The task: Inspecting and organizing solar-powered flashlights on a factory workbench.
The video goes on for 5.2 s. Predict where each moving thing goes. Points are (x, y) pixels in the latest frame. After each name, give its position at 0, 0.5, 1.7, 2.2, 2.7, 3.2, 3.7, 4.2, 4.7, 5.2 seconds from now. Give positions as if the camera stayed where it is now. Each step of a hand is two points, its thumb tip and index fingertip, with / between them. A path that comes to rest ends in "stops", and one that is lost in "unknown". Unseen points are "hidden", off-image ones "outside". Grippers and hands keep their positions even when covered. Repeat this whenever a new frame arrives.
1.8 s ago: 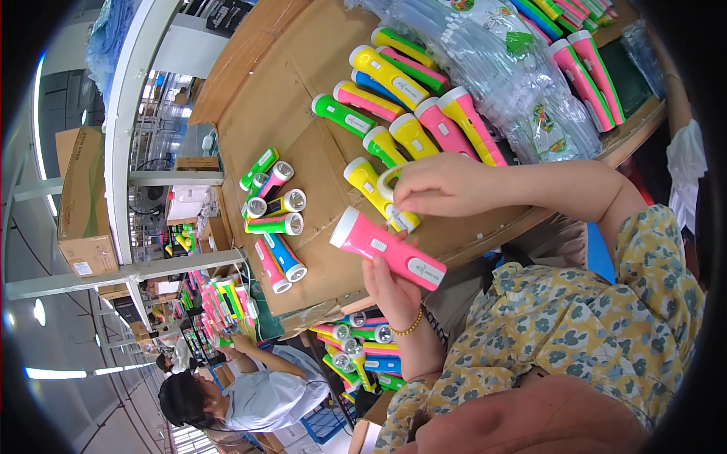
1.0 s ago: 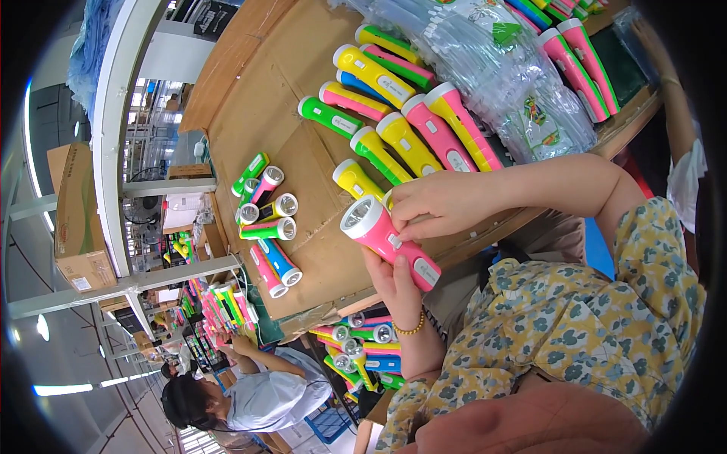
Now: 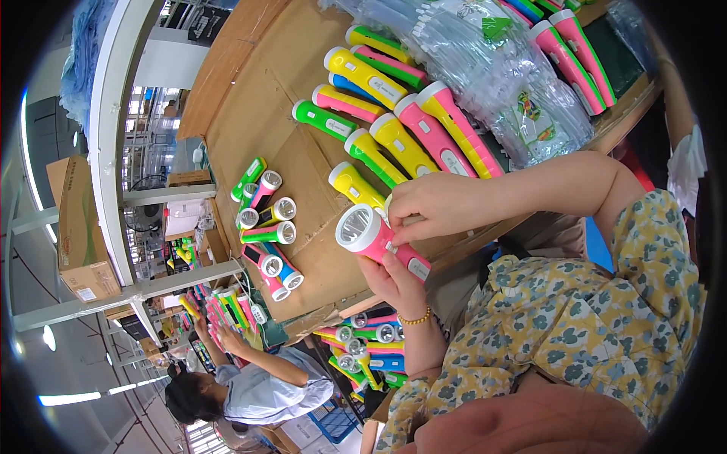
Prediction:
pink and yellow flashlight: (381, 242) (383, 241) (344, 236) (341, 215) (344, 126) (597, 36) (605, 44) (613, 59) stops
roll of masking tape: (389, 205) (391, 201) (386, 195) (383, 181) (406, 99) (648, 80) (641, 77) (456, 11) (453, 19) (450, 24)
left hand: (383, 252)/(367, 233) (386, 245)/(371, 229) (333, 236)/(311, 218) (321, 250)/(320, 224) (350, 231)/(340, 223) (352, 232)/(333, 222) (359, 225)/(343, 214) (366, 197)/(346, 182) (378, 178)/(354, 156) (379, 192)/(350, 162)
right hand: (402, 242)/(406, 229) (404, 238)/(409, 228) (381, 224)/(368, 198) (378, 225)/(349, 170) (397, 141)/(378, 79) (612, 67)/(630, 53) (601, 76)/(620, 51) (422, 59)/(418, 8) (427, 63)/(416, 22) (425, 68)/(411, 32)

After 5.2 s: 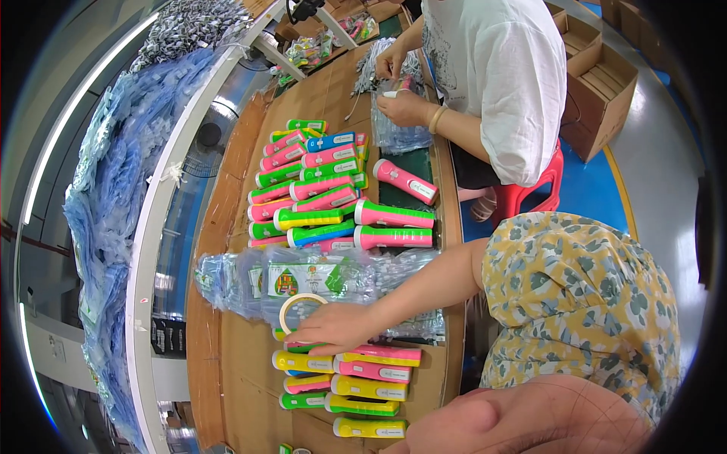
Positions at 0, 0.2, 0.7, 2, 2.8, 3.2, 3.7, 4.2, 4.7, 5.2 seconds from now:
roll of masking tape: (303, 316) (302, 321) (301, 323) (302, 321) (303, 322) (303, 322) (304, 337) (334, 380) (313, 326) (201, 217)
green and pink flashlight: outside outside outside outside outside outside (369, 440) (350, 409) (280, 352) (157, 242)
left hand: (366, 421)/(334, 417) (380, 434)/(346, 431) outside outside outside outside (392, 444)/(360, 447) (367, 429)/(334, 425) (374, 448)/outside (368, 441)/(351, 451)
right hand: (314, 353)/(290, 341) (310, 356)/(289, 348) (313, 347)/(295, 344) (317, 344)/(300, 343) (318, 343)/(299, 342) (317, 344)/(299, 344) (337, 370)/(297, 356) (369, 404)/(312, 383) (284, 315)/(277, 300) (153, 203)/(171, 172)

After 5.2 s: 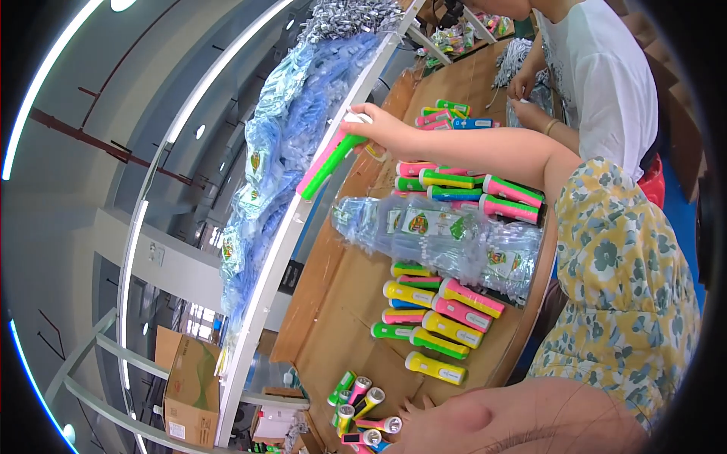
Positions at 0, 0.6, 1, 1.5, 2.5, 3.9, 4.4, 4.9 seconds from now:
roll of masking tape: (374, 146) hidden hidden hidden hidden (420, 232) stops
green and pink flashlight: (331, 158) (243, 34) outside (101, 10) (375, 246) (395, 235) stops
left hand: (422, 394)/(403, 398) (414, 372)/(395, 375) (409, 363)/(391, 365) (401, 364)/(385, 366) (422, 399)/(412, 400) (419, 405)/(411, 404) (395, 427)/(389, 426) outside
right hand: (344, 126)/(352, 113) (248, 5)/outside outside unknown

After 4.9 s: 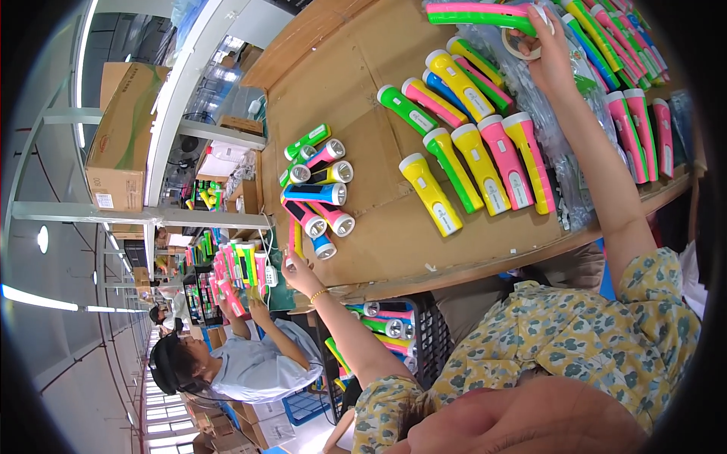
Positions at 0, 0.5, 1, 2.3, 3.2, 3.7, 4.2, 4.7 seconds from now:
roll of masking tape: (523, 41) (507, 46) (518, 39) (479, 71) (470, 95) (467, 103) (469, 95) (468, 91)
green and pink flashlight: (486, 16) (472, 23) (477, 22) (473, 128) (467, 154) (461, 171) (455, 166) (449, 168)
pink and yellow flashlight: (294, 243) (306, 258) (305, 253) (318, 253) stops
left hand: (290, 253)/(287, 256) (305, 268)/(301, 264) (315, 261)/(303, 262) (472, 170)/(468, 141) (481, 170)/(459, 140) (440, 153)/(469, 152) (435, 150)/(459, 142) (467, 177)/(449, 153)
right hand: (535, 11)/(537, 4) (516, 16)/(523, 9) (518, 15)/(523, 7) (479, 91)/(453, 56) (461, 110)/(446, 89) (460, 125)/(442, 98) (460, 114)/(443, 88) (462, 105)/(445, 81)

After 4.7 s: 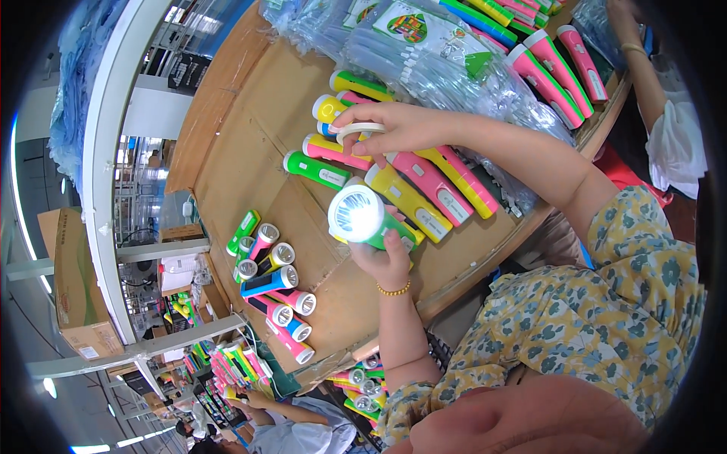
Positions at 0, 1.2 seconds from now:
left hand: (390, 226)/(366, 206) (343, 220)/(357, 198)

